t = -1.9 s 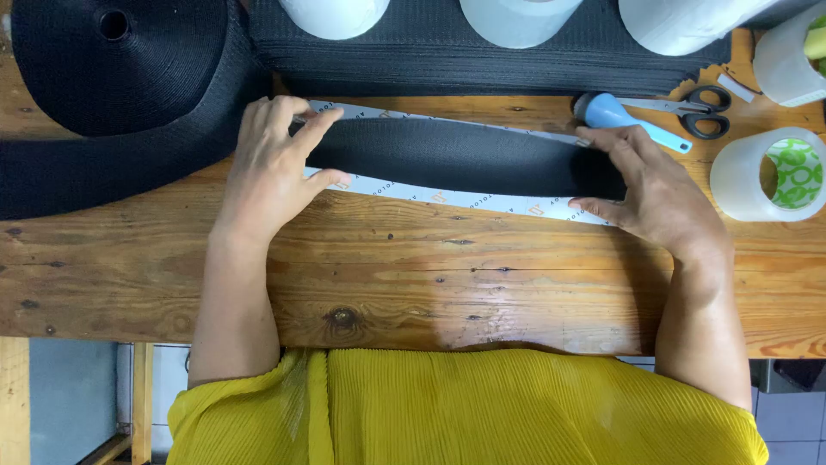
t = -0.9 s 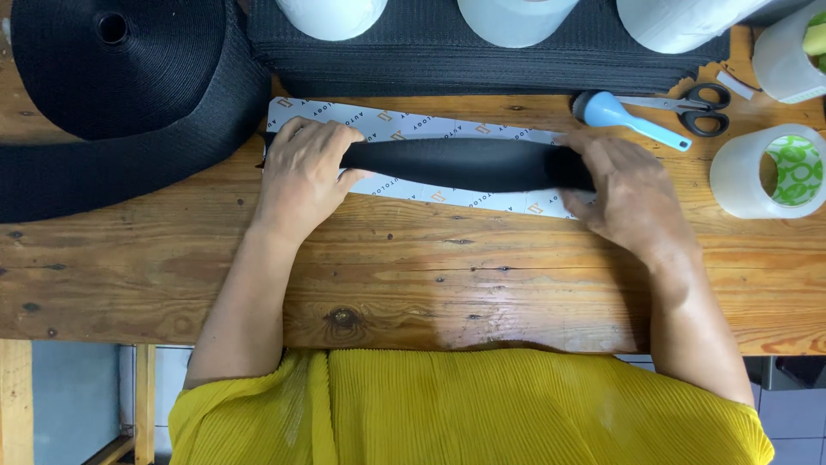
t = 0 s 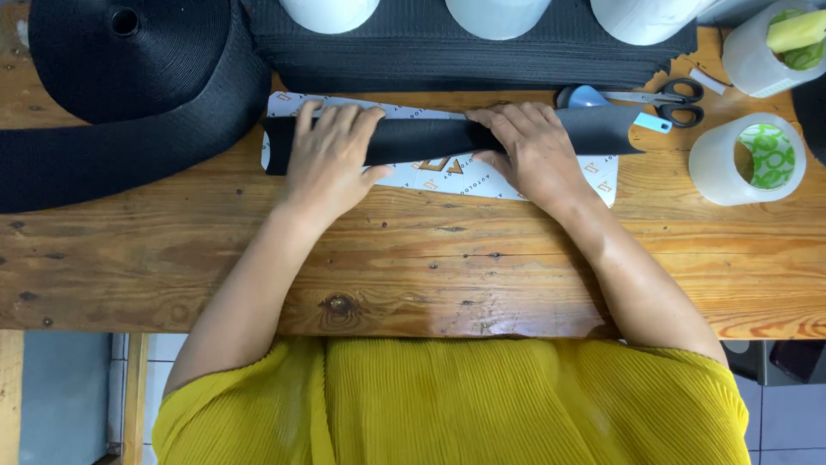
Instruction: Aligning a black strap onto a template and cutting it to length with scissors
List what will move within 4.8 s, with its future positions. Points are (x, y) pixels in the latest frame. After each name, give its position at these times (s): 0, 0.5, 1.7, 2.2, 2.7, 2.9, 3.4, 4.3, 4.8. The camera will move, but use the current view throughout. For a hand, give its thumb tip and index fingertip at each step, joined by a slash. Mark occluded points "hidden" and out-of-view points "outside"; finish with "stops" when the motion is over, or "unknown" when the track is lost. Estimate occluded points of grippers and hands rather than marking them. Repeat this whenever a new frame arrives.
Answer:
black strap piece: (452, 136) (456, 136) (457, 138) (457, 139) (457, 134) (456, 136) (450, 152) (440, 152) (438, 150)
left hand: (381, 172)/(381, 111) (409, 150)/(404, 122) (366, 156)/(370, 121) (340, 150)/(340, 117) (328, 139)/(330, 115) (327, 140)/(327, 117) (374, 184)/(385, 121) (400, 166)/(405, 136) (394, 167)/(386, 134)
right hand: (470, 159)/(474, 114) (473, 145)/(479, 116) (483, 143)/(487, 129) (489, 160)/(493, 124) (502, 149)/(507, 121) (507, 148)/(511, 128) (480, 164)/(484, 142) (533, 167)/(533, 142) (548, 169)/(549, 140)

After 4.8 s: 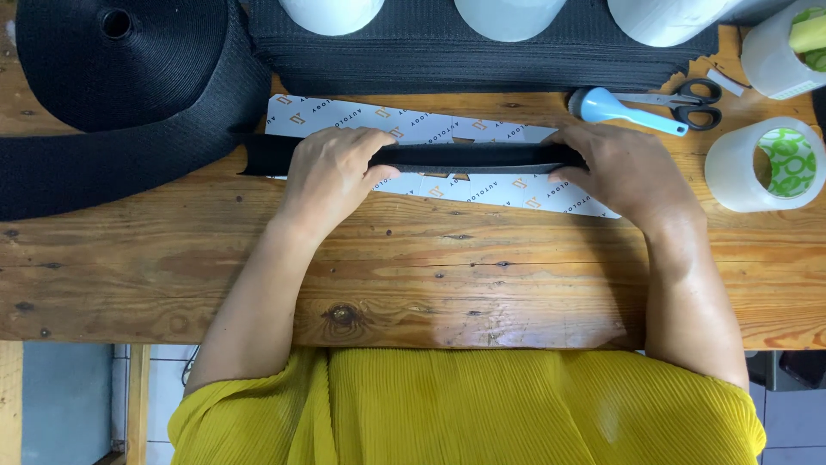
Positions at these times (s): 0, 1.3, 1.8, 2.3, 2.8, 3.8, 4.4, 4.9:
black strap piece: (441, 158) (436, 159) (437, 153) (437, 154) (439, 159) (476, 156) (476, 150) (475, 148)
left hand: (396, 175)/(388, 141) (394, 161)/(379, 147) (390, 163)/(378, 139) (391, 164)/(377, 141) (398, 166)/(387, 143) (406, 179)/(413, 135) (375, 163)/(373, 128) (365, 157)/(361, 131)
right hand: (556, 177)/(558, 146) (571, 168)/(582, 158) (590, 169)/(595, 148) (595, 159)/(605, 156) (552, 198)/(552, 145) (534, 162)/(536, 145) (547, 163)/(551, 144) (543, 159)/(548, 141)

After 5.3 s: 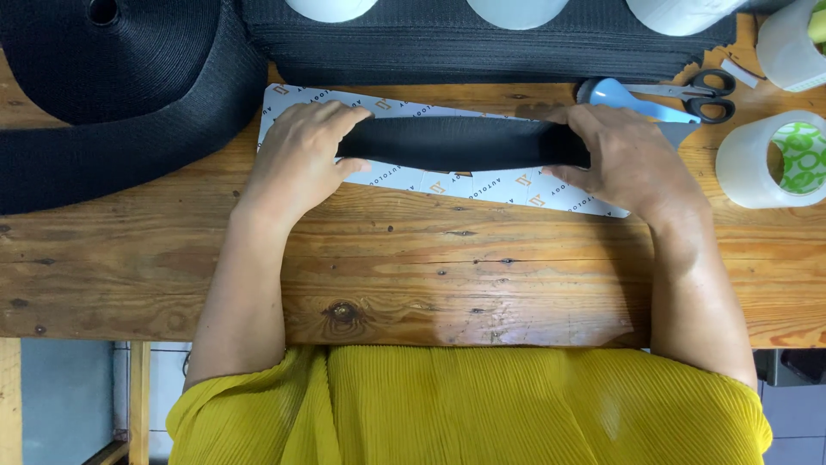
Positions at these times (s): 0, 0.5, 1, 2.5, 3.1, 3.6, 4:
black strap piece: (480, 142) (479, 146) (478, 138) (476, 145) (476, 145) (473, 147) (520, 156)
left hand: (362, 167)/(365, 116) (364, 188)/(373, 102) (359, 170)/(360, 107) (365, 208)/(382, 98) (329, 139)/(319, 79) (316, 145)/(297, 82) (309, 133)/(299, 67)
right hand: (552, 173)/(547, 119) (546, 206)/(543, 98) (553, 176)/(553, 99) (559, 216)/(556, 92) (655, 150)/(671, 129) (661, 144)/(678, 112) (711, 106)/(713, 82)

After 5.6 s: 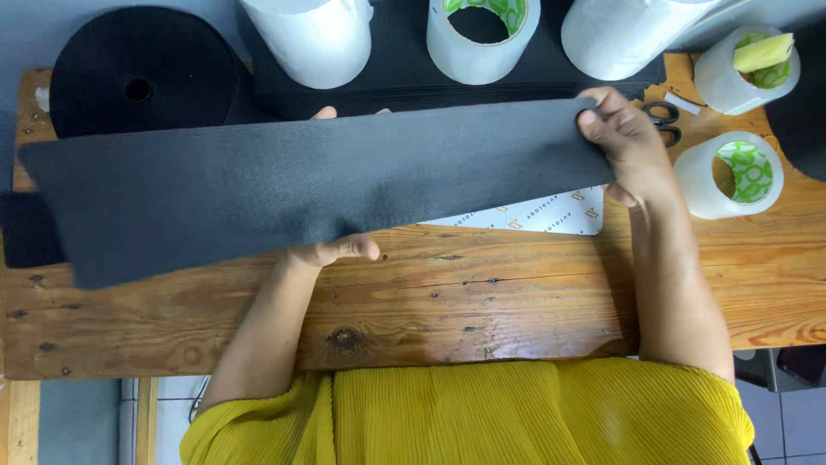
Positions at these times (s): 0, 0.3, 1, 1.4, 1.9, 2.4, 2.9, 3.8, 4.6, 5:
black strap piece: (342, 176) (322, 154) (299, 146) (293, 142) (288, 143) (271, 146) (257, 150) (236, 127) (240, 132) (246, 128)
white plastic film roll: (632, 26) (632, 26) (630, 20) (667, 17) (697, 90) (565, 232) (568, 244) stops
clear tape roll with green core: (481, 31) (481, 31) (481, 31) (481, 31) (481, 31) (481, 31) (481, 31) (473, 13) (471, 203) (470, 207)
left hand: (348, 157)/(388, 181) (337, 219)/(313, 175) (295, 194)/(278, 127) (299, 186)/(271, 113) (295, 184)/(268, 106) (275, 184)/(259, 124) (231, 183)/(222, 104) (143, 167)/(158, 93) (138, 173)/(157, 96) (143, 168)/(158, 94)
right hand: (582, 112)/(580, 105) (582, 109)/(590, 90) (603, 37)/outside (645, 26)/outside (663, 157)/(752, 90) (580, 288)/(583, 238) (609, 292)/(585, 254) (504, 82)/(503, 26) (518, 194)/(499, 194) (624, 133)/(620, 137)

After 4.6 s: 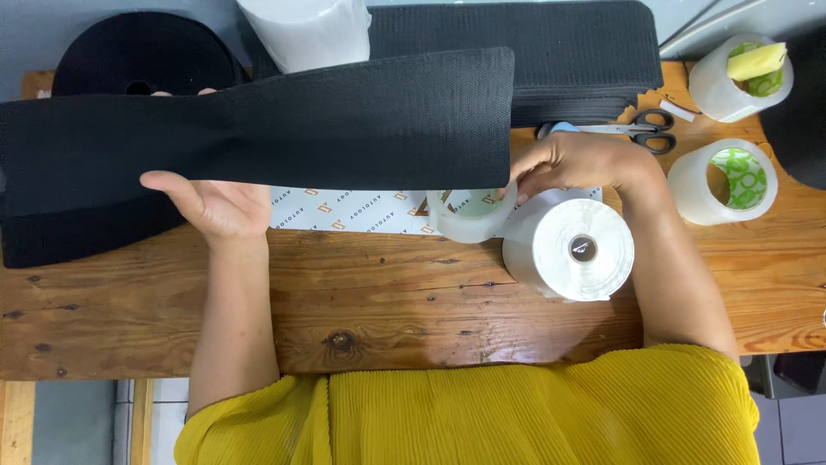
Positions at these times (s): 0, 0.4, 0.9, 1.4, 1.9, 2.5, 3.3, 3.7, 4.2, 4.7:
black strap piece: (243, 134) (250, 130) (240, 129) (242, 124) (242, 123) (240, 123) (238, 120) (243, 118) (250, 120) (286, 132)
light blue brush: (563, 129) (585, 137) (602, 121) (655, 13) (606, 17) (550, 7) (594, 30) (599, 25) (595, 74) (556, 163)
left hand: (142, 174)/(162, 98) (146, 169)/(163, 96) (136, 171)/(150, 96) (156, 164)/(166, 94) (161, 164)/(176, 95) (155, 169)/(178, 96) (150, 167)/(173, 94) (171, 157)/(199, 96) (219, 149)/(232, 109) (239, 168)/(268, 106)
right hand: (518, 199)/(499, 198) (623, 139)/(619, 143) (633, 145)/(623, 132) (653, 37)/(656, 5) (650, 25)/(635, 25) (554, 52)/(565, 33) (621, 49)/(620, 31) (624, 46)/(629, 22) (629, 76)/(621, 64) (577, 141)/(565, 137)

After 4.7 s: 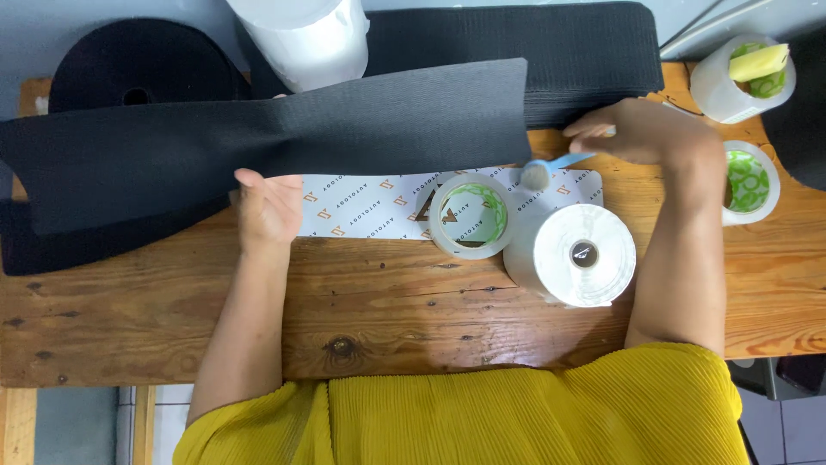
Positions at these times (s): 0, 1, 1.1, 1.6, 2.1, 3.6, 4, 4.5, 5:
black strap piece: (284, 137) (386, 29) (424, 33) (586, 0) outside (509, 13) (509, 14) (493, 18) (452, 16)
white plastic film roll: (302, 35) (302, 35) (302, 35) (302, 35) (312, 24) (350, 241) stops
left hand: (236, 174)/(266, 111) (472, 57)/(409, 101) (502, 75)/(434, 121) (463, 90)/(387, 19) (356, 21)/outside (333, 304)/(302, 198) (238, 95)/(170, 6) (246, 36)/(250, 18) (228, 42)/(231, 30)
right hand: (579, 144)/(567, 139) (574, 92)/(620, 29) (554, 104)/(590, 45) (587, 56)/(604, 31) (582, 41)/(595, 22) (560, 63)/(559, 37) (568, 62)/(565, 35) (595, 66)/(575, 17) (628, 50)/(619, 14)

